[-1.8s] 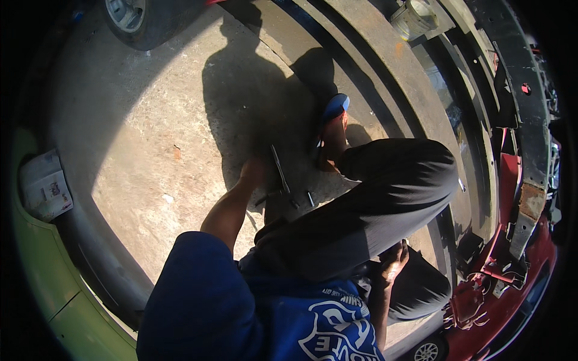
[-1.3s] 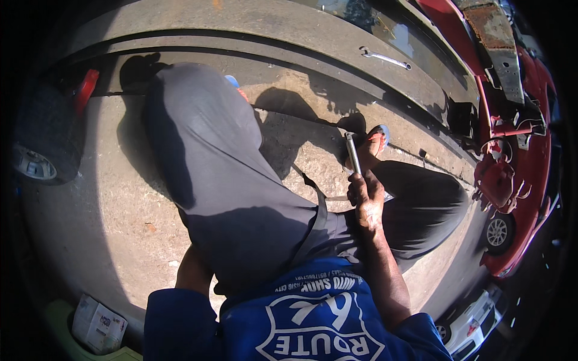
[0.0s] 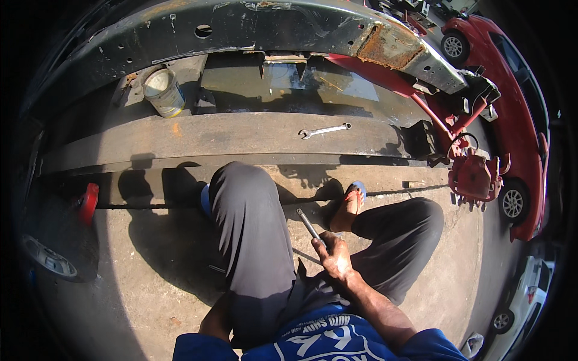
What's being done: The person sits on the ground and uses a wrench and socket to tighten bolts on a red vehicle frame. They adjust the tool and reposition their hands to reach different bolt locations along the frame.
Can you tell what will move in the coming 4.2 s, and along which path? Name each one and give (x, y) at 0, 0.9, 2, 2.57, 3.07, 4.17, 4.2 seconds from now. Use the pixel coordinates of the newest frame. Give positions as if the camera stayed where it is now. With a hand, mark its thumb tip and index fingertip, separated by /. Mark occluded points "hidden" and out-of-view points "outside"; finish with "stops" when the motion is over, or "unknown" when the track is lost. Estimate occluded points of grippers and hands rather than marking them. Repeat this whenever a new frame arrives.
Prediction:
long chrome breaker bar wrench: (316, 236) (310, 241) (286, 200) (355, 177) (363, 160) (356, 133) (355, 133)
steel socket with extension: hidden (253, 215) (139, 106) (265, 103) (278, 100) (272, 91) (272, 91)
left hand: (257, 265)/(253, 264) (249, 187)/(257, 208) outside (273, 125)/(265, 111) (284, 120)/(279, 121) (279, 104)/(275, 106) (279, 104)/(275, 106)
right hand: (314, 242)/(318, 244) (310, 256)/(302, 242) (276, 225)/(280, 225) (351, 186)/(354, 174) (360, 167)/(364, 159) (354, 141)/(357, 134) (354, 141)/(356, 133)

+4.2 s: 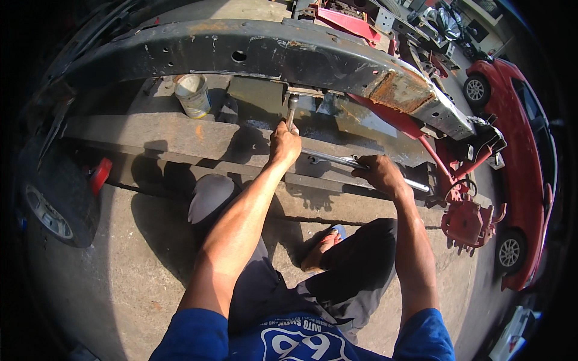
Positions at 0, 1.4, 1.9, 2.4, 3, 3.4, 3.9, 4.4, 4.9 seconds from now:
long chrome breaker bar wrench: (359, 166) (348, 148) (353, 155) (329, 188) (332, 186) (347, 167) (350, 167) (346, 148) (329, 116)
steel socket with extension: (291, 115) (290, 109) stops
left hand: (295, 127)/(291, 128) (297, 106)/(292, 117) (296, 109)/(293, 111) (295, 109)/(291, 111) (298, 108)/(296, 112) (301, 108)/(298, 115) (301, 107)/(299, 116) (294, 110)/(291, 115) (295, 110)/(291, 116)
right hand: (357, 173)/(360, 166) (375, 159)/(382, 160) (381, 165)/(386, 168) (350, 223)/(360, 229) (359, 223)/(367, 223) (378, 192)/(388, 192) (382, 189)/(389, 189) (377, 156)/(383, 156) (352, 110)/(358, 105)

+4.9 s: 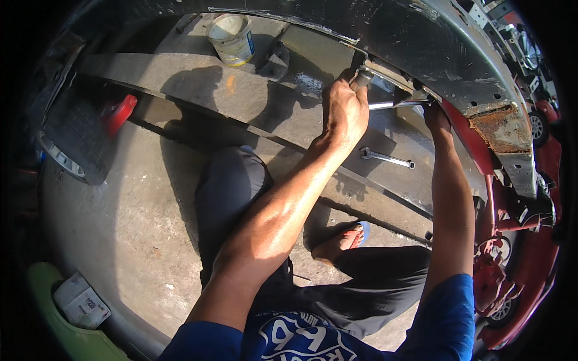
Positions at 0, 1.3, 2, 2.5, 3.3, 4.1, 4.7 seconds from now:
long chrome breaker bar wrench: (397, 104) (382, 185) (333, 206) (373, 193) (403, 164) (399, 111) (403, 160)
steel socket with extension: (359, 82) (362, 83) (368, 79) (363, 82) (364, 85) (368, 91) (351, 80)
left hand: (362, 88)/(354, 93) (365, 93)/(351, 102) (362, 91)/(353, 98) (363, 93)/(355, 103) (362, 90)/(358, 98) (361, 95)/(358, 106) (356, 84)/(351, 99)
right hand: (422, 103)/(429, 100) (394, 235)/(402, 239) (318, 266)/(328, 273) (380, 253)/(388, 251) (427, 197)/(431, 191) (429, 111)/(437, 97) (432, 194)/(434, 197)

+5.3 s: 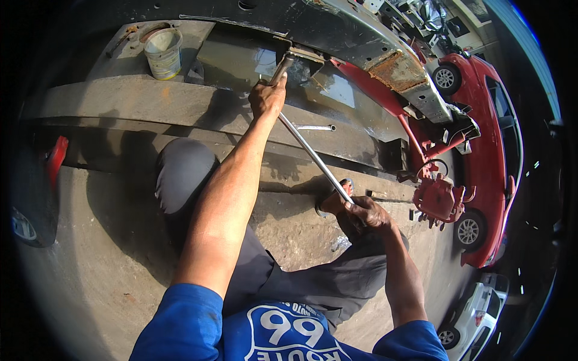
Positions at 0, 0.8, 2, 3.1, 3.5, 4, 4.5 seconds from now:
long chrome breaker bar wrench: (316, 159) (243, 125) (333, 140) (320, 161) (270, 174) (232, 148) (230, 147)
steel socket with extension: (280, 72) (286, 69) (313, 73) (314, 75) (311, 77) (292, 80) (292, 76)
left hand: (284, 74)/(273, 86) (287, 78)/(270, 91) (302, 82)/(295, 81) (307, 82)/(300, 89) (307, 84)/(298, 83) (200, 192)/(189, 174) (206, 203)/(194, 190)
right hand: (344, 205)/(345, 213) (186, 217)/(172, 228) (354, 169)/(359, 168) (344, 209)/(351, 226) (258, 227)/(260, 249) (180, 188)/(185, 179) (266, 109)/(253, 114)

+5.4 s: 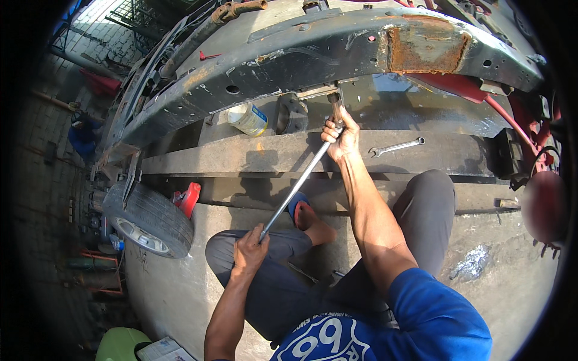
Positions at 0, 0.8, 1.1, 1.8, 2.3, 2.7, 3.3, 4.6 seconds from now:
long chrome breaker bar wrench: (295, 189) (282, 157) (303, 182) (356, 267) (365, 267) (407, 189) (410, 150) (421, 124)
steel socket with extension: (337, 110) (329, 108) (338, 117) (317, 167) (331, 147) (341, 110) hidden hidden
left hand: (265, 235)/(260, 226) (235, 192)/(235, 190) (267, 224)/(262, 218) (345, 275)/(340, 265) (338, 159)/(324, 141) (337, 101)/(348, 100) (340, 95)/(340, 87) (350, 99)/(342, 92)
right hand: (346, 106)/(335, 117) (334, 113)/(324, 105) (336, 125)/(332, 116) (327, 191)/(324, 181) (336, 240)/(343, 212) (425, 217)/(427, 203) (431, 170)/(428, 153) (433, 136)/(433, 126)

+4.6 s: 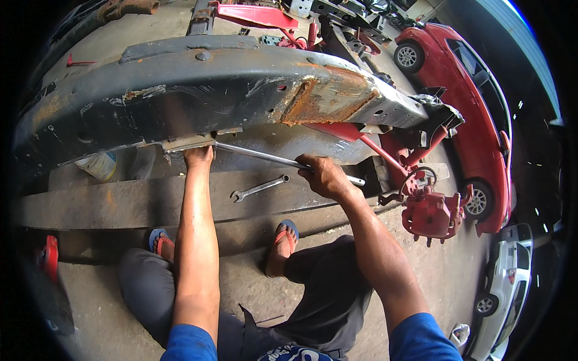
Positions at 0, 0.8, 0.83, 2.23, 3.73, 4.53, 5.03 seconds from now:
long chrome breaker bar wrench: (287, 162) (289, 145) (289, 145) (247, 202) (274, 180) (256, 198) (267, 207)
steel socket with extension: hidden hidden hidden hidden (211, 133) (199, 131) (211, 129)
left hand: (208, 134)/(199, 125) (194, 119)/(206, 114) (194, 119)/(207, 114) (202, 123)/(208, 126) (205, 125)/(211, 125) (199, 125)/(204, 126) (207, 125)/(213, 124)
right hand: (301, 174)/(300, 163) (287, 152)/(301, 149) (288, 152)/(302, 150) (277, 245)/(285, 258) (320, 209)/(335, 218) (302, 236)/(305, 253) (318, 258)/(325, 259)

